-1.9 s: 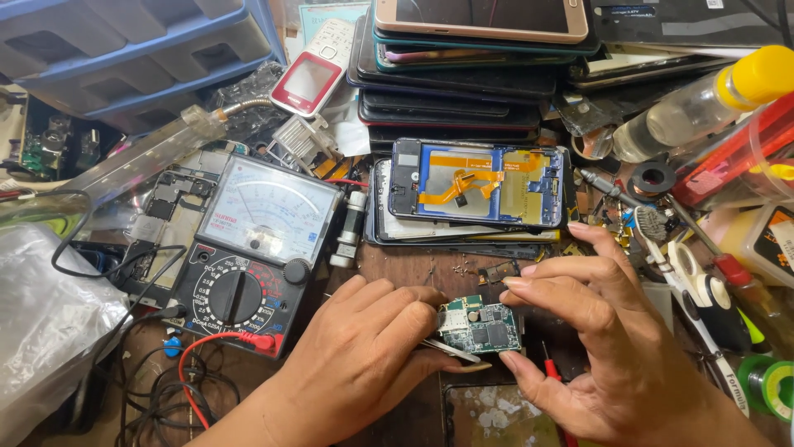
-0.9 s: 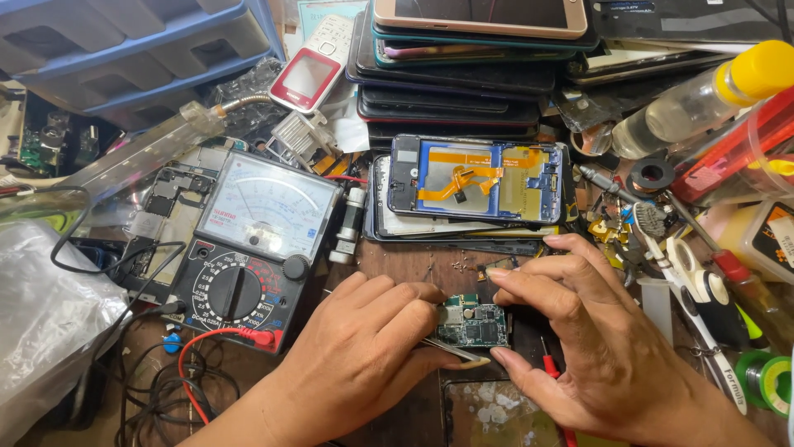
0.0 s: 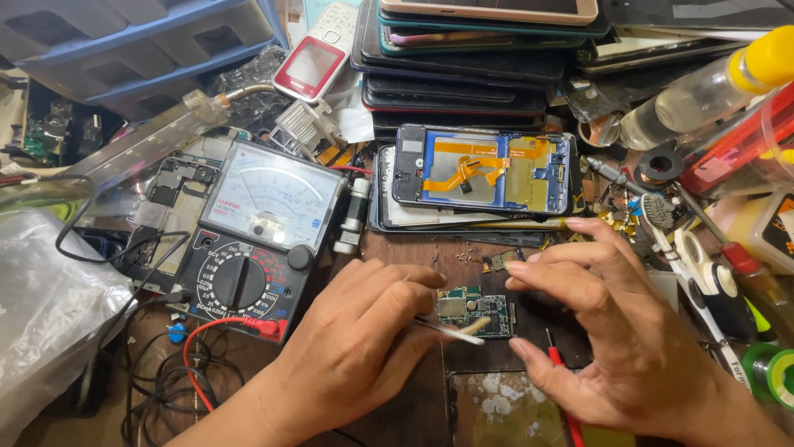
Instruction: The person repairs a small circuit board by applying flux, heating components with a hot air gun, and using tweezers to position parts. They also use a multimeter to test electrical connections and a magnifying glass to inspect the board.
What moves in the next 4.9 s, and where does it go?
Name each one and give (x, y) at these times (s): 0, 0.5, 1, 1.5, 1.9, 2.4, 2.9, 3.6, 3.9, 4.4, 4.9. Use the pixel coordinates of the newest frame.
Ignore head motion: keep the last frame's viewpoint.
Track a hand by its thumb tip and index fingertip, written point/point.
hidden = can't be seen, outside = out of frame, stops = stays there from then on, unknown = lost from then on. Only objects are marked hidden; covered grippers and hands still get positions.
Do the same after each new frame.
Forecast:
small green circuit board: (475, 313) (482, 313) (463, 299) (478, 320) stops
silver metal tweezers: (437, 328) (460, 344) (519, 346) (581, 349) (668, 330) (755, 339) (711, 332) stops
black multimeter probe: hidden hidden hidden hidden outside outside outside outside (337, 431) (399, 380) (415, 370)
red multimeter probe: (558, 363) (558, 363) (558, 363) (558, 363) (558, 363) (558, 363) (558, 363) (560, 380) (570, 391) (595, 347) (572, 352)
left hand: (450, 330)/(430, 314) (447, 330)/(446, 322) (469, 360)/(451, 350) (471, 360)/(482, 307) (397, 422)/(370, 337) outside/(350, 445) outside/(323, 431) outside (373, 443)/(391, 396) (442, 369)/(465, 350) (462, 377)/(464, 361)
right hand: (516, 338)/(521, 268) (541, 328)/(557, 294) (488, 369)/(485, 357) (629, 380)/(641, 379) (710, 354)/(719, 365) (765, 353)/(785, 353) (720, 361)/(738, 388) outside/(563, 435) outside (578, 378)/(567, 356) (546, 370)/(530, 355)

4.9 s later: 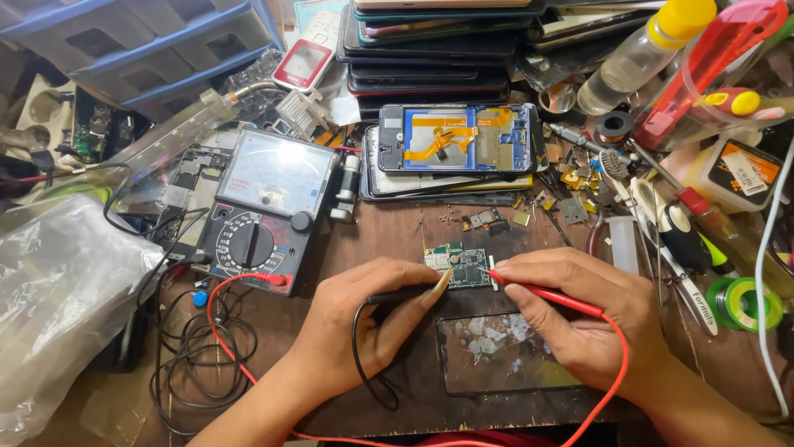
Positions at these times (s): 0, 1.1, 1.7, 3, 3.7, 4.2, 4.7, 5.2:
black multimeter probe: (399, 294) (405, 304) (404, 304) (407, 313) stops

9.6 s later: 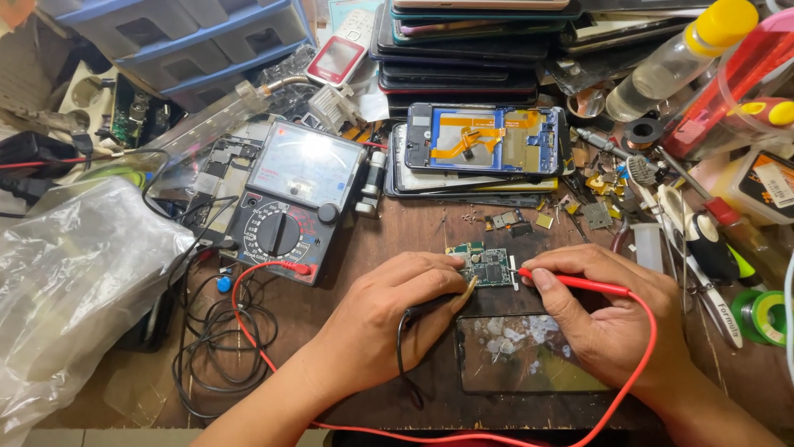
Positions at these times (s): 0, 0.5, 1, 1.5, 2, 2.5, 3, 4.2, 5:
red multimeter probe: (574, 281) (576, 283) (576, 283) (575, 282) (576, 283) (574, 283) (576, 282) (552, 277) (559, 278)
right hand: (538, 273)/(529, 270) (542, 272)/(530, 274) (539, 273)/(530, 273) (539, 273)/(528, 273) (540, 273)/(530, 273) (539, 274)/(529, 272) (540, 271)/(529, 272) (517, 276)/(519, 268) (524, 274)/(528, 269)

